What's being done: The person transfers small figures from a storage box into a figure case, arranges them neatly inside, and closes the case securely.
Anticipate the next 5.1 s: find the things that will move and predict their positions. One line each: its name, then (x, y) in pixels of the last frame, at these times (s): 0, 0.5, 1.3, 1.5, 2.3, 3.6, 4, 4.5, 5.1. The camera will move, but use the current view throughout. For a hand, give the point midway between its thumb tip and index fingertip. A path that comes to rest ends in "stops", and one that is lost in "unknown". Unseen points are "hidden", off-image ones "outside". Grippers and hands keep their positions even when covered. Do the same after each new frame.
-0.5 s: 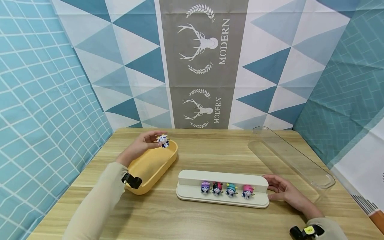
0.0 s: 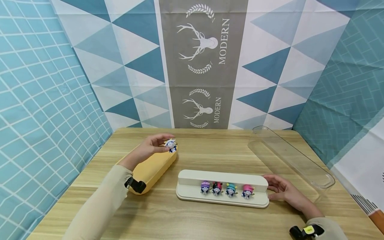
small figure with white hat: (171, 145) (179, 153) (188, 171) (190, 178) (193, 190) (193, 188) stops
left hand: (167, 144) (176, 152) (186, 171) (188, 178) (192, 191) (190, 185) (193, 188) stops

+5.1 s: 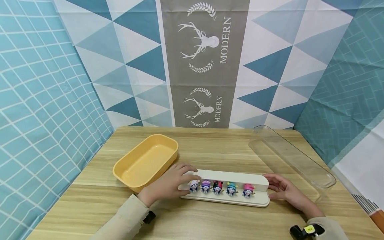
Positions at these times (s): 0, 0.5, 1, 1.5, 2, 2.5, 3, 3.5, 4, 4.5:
left hand: (192, 187) (183, 175) (178, 177) (175, 181) stops
right hand: (263, 187) (264, 188) (264, 187) (264, 187) (264, 188) (264, 187) (267, 180) (290, 168) (319, 162) (323, 169)

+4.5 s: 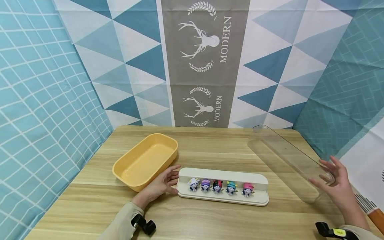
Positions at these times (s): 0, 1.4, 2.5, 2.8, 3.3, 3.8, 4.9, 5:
clear plastic case lid: (290, 161) (289, 160) (275, 142) (267, 138) (254, 138) (242, 149) (228, 169) (227, 170)
right hand: (322, 168) (314, 174) (304, 156) (298, 152) (285, 149) (275, 152) (263, 164) (263, 164)

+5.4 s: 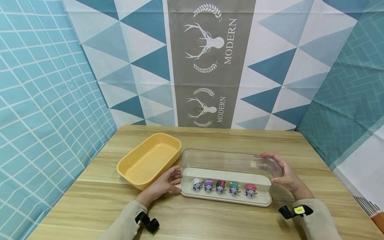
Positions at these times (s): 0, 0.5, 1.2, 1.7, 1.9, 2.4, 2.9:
clear plastic case lid: (230, 173) (228, 176) (228, 178) stops
right hand: (264, 167) (261, 172) (261, 175) (261, 176) (260, 176) (259, 179) (259, 179)

